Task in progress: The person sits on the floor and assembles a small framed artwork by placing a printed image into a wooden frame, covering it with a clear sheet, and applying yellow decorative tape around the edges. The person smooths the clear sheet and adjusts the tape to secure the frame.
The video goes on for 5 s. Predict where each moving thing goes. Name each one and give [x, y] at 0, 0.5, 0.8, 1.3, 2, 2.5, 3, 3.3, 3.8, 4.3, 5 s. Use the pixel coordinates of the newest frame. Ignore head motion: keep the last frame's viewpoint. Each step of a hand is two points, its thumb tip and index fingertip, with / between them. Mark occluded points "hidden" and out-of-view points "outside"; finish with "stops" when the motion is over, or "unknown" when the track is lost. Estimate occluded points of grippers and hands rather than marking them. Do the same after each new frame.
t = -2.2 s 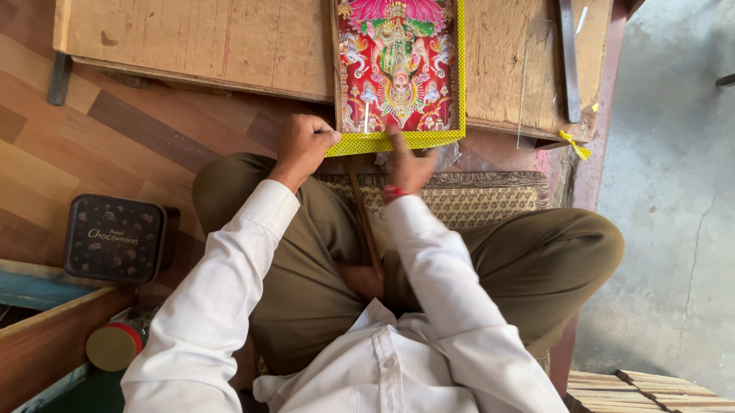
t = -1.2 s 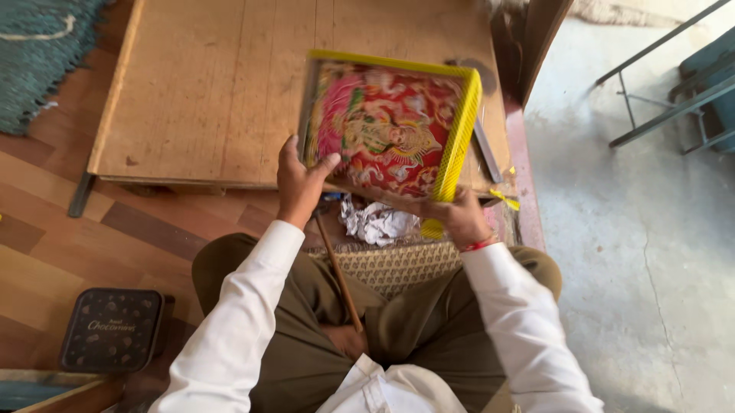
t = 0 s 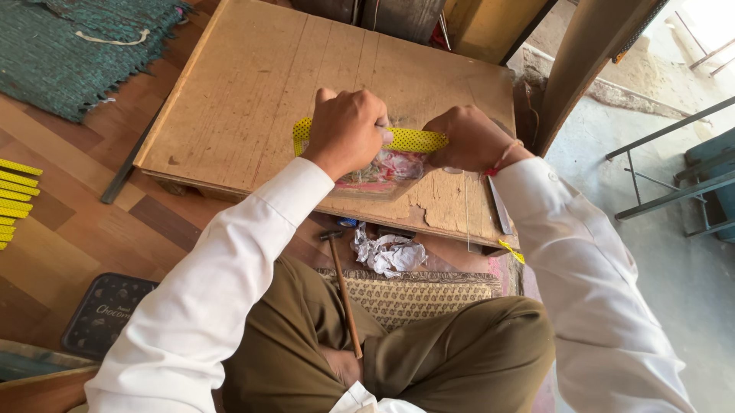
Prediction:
framed deity picture: [377, 163] [378, 163] [375, 160] [374, 162] [362, 155] [377, 152] [360, 154] [358, 156] [370, 148] [379, 157] [370, 166]
yellow dotted tape roll: hidden [451, 167] [451, 164] [458, 153] [456, 148] [450, 150] [449, 140] [447, 140] [457, 140] [461, 162] [457, 176]
clear glass strip: [480, 206] [480, 206] [480, 206] [480, 206] [480, 206] [480, 206] [480, 206] [481, 204] [484, 192] [431, 198] [401, 155]
left hand: [393, 136]/[382, 138] [390, 132]/[377, 134] [390, 124]/[378, 127] [393, 125]/[378, 129] [324, 115]/[319, 121] [315, 111]/[314, 121] [303, 102]/[298, 114] [303, 99]/[298, 110] [310, 106]/[308, 117] [314, 136]/[316, 147] [317, 150]/[320, 161]
right hand: [428, 167]/[424, 144] [430, 134]/[434, 139] [431, 126]/[432, 133] [395, 150]/[389, 136] [391, 140]/[391, 129] [336, 146]/[324, 122] [477, 148]/[481, 134] [472, 230]/[490, 233] [495, 202]/[496, 189] [436, 201]/[440, 165] [416, 180]/[422, 144]

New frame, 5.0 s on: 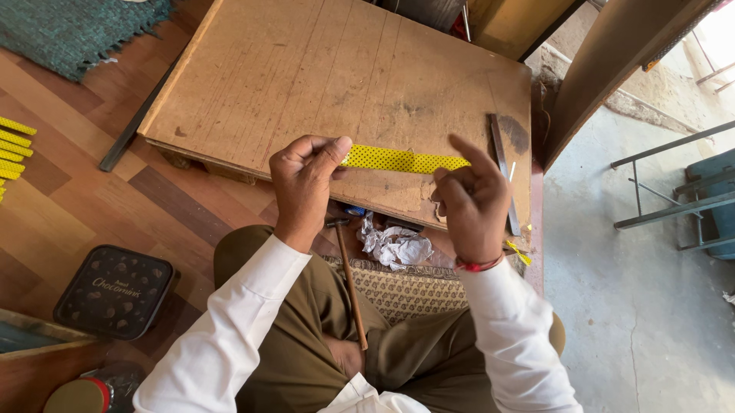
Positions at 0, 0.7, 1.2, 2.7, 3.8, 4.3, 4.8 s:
framed deity picture: [396, 162] [400, 183] [401, 181] [397, 143] [397, 139] [394, 135] [390, 132]
yellow dotted tape roll: [484, 180] [479, 195] [479, 194] hidden [483, 127] [480, 134] [480, 137]
clear glass strip: [434, 155] [422, 137] [496, 151] hidden hidden hidden hidden
left hand: [344, 140]/[345, 151] [345, 162]/[346, 168] [345, 159]/[346, 166] [384, 112]/[390, 106] [406, 117]/[398, 97] [395, 119]/[403, 90] [394, 118]/[411, 100]
right hand: [441, 179]/[450, 143] [410, 212]/[401, 197] [505, 190]/[519, 164] [414, 127]/[417, 109] [450, 127]/[459, 103] [361, 171]/[376, 163] [356, 192]/[374, 160]

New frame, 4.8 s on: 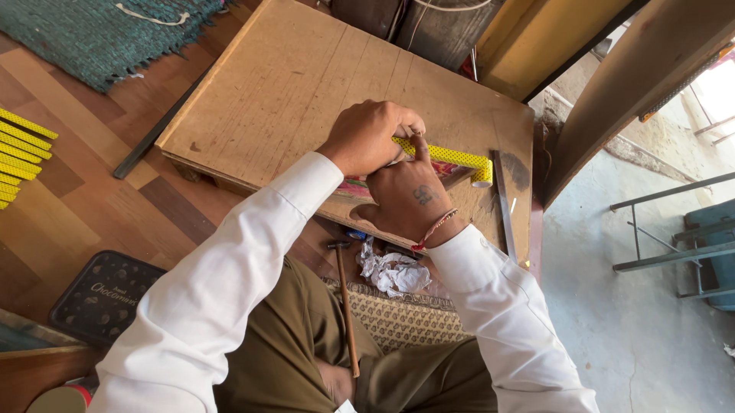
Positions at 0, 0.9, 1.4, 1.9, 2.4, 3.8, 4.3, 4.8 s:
framed deity picture: [396, 163] [389, 171] [388, 172] [391, 178] [407, 178] [383, 206] [383, 204] [382, 199]
yellow dotted tape roll: [482, 173] [488, 171] [489, 173] [492, 172] hidden [415, 284] [357, 269] [350, 258]
left hand: [401, 150]/[418, 134] [420, 128]/[402, 132] [415, 134]/[394, 136] [416, 150]/[417, 126] [402, 138]/[397, 129] [399, 307]/[410, 292] [357, 279]/[354, 272] [360, 263]/[354, 254]
right hand: [358, 218]/[378, 188] [415, 158]/[429, 127] [415, 162]/[421, 141] [418, 156]/[419, 136] [460, 164]/[458, 152] [429, 263]/[421, 264] [423, 258]/[418, 259] [416, 259]/[413, 260]

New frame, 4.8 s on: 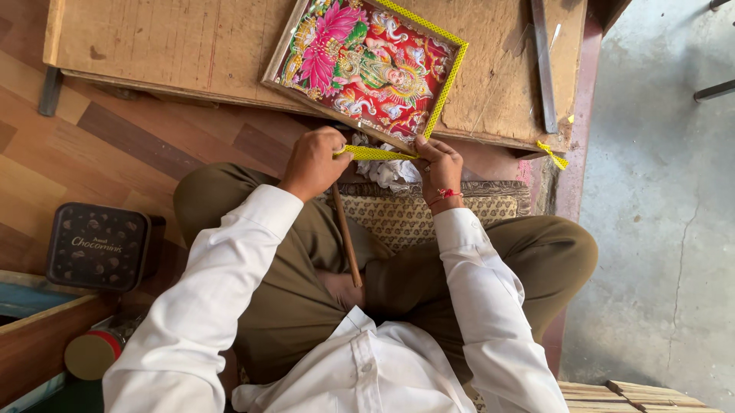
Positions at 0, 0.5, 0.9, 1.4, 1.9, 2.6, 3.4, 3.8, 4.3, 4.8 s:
yellow dotted tape roll: [339, 150] [348, 135] [344, 134] [349, 132] [350, 131] hidden hidden [369, 125] [367, 122] [341, 109]
clear glass strip: hidden hidden hidden hidden hidden [515, 105] [477, 120] [374, 144] [380, 145] [385, 143]
left hand: [351, 153]/[342, 144] [362, 136]/[356, 118] [363, 133]/[357, 121] [362, 130]/[356, 124] [362, 129]/[353, 127] [371, 112]/[366, 112] [365, 115]/[366, 120] [368, 115]/[367, 120] [370, 119]/[373, 119] [369, 116]/[382, 91]
right hand: [421, 134]/[418, 136] [428, 154]/[435, 135] [409, 154]/[416, 151] [410, 152]/[416, 149] [413, 152]/[424, 140] [387, 112]/[426, 134] [458, 143]/[460, 139] [372, 173]/[387, 158] [373, 172]/[396, 147] [373, 166]/[397, 139]

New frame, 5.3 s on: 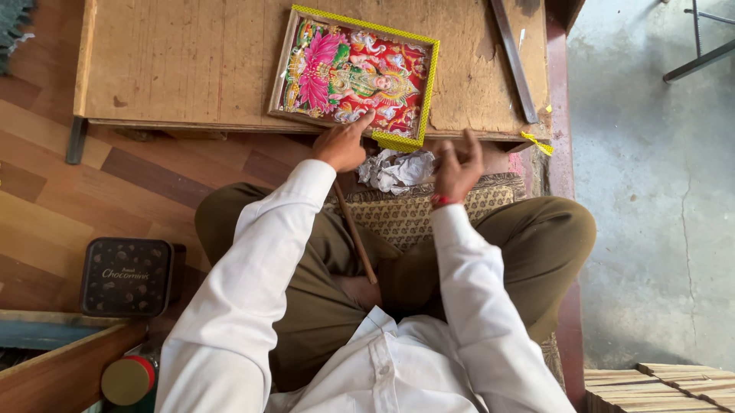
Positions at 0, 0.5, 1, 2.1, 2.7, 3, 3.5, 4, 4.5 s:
framed deity picture: [354, 78] [358, 77] [357, 77] [365, 61] [357, 67] [362, 69] [378, 63] [365, 64] outside
yellow dotted tape roll: [313, 114] [284, 103] [212, 85] [212, 85] [212, 85] [212, 85] [212, 85] [212, 85] [220, 78]
clear glass strip: [462, 115] [484, 104] stops
left hand: [351, 151]/[369, 109] [289, 119]/[271, 61] [283, 89]/[263, 66] [297, 32]/[293, 33] [301, 35]/[298, 43] [298, 35]/[298, 45] [299, 26]/[298, 32] [247, 43]/[252, 46] [228, 93]/[210, 75]
right hand: [443, 142]/[465, 126] [408, 140]/[413, 149] [390, 114]/[386, 116] [365, 52]/[364, 22] [335, 31]/[343, 30] [335, 29]/[349, 31] [321, 51]/[316, 30] [330, 57]/[332, 36] outside

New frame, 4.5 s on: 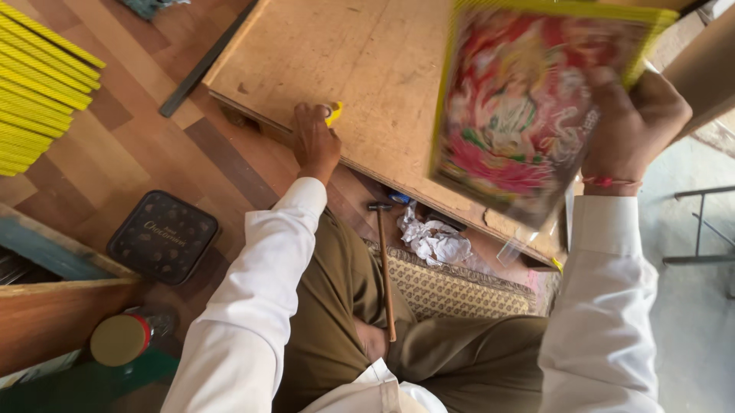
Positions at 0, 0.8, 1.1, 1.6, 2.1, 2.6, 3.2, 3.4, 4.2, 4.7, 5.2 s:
framed deity picture: [534, 106] [419, 156] [421, 158] [421, 158] [421, 158] [418, 150] [433, 124] [433, 118] [434, 140] [448, 142] [448, 142]
yellow dotted tape roll: [330, 112] [418, 192] [425, 213] [542, 246] [684, 301] stops
yellow dotted tape roll: hidden hidden hidden hidden hidden hidden hidden hidden hidden [446, 216] [526, 141]
small wooden-handled hammer: [385, 271] [385, 271] [385, 271] [363, 302] [427, 283] [454, 301] [471, 310] stops
left hand: [331, 127]/[327, 108] [423, 200]/[417, 195] [445, 233]/[446, 220] [376, 266]/[369, 228] [408, 291]/[416, 281] [392, 179]/[386, 174] [449, 162]/[424, 152] [456, 163]/[437, 158] [419, 185]/[411, 184] [433, 200]/[429, 196] [526, 153]/[536, 121]
right hand: [590, 83]/[589, 95] [467, 204]/[453, 209] [464, 225]/[449, 213] [578, 269]/[579, 261] [471, 262]/[479, 238] [417, 265]/[423, 245] [405, 207]/[417, 196] [393, 208]/[405, 197] [374, 219]/[386, 201] [444, 249]/[452, 219] [536, 167]/[550, 141]

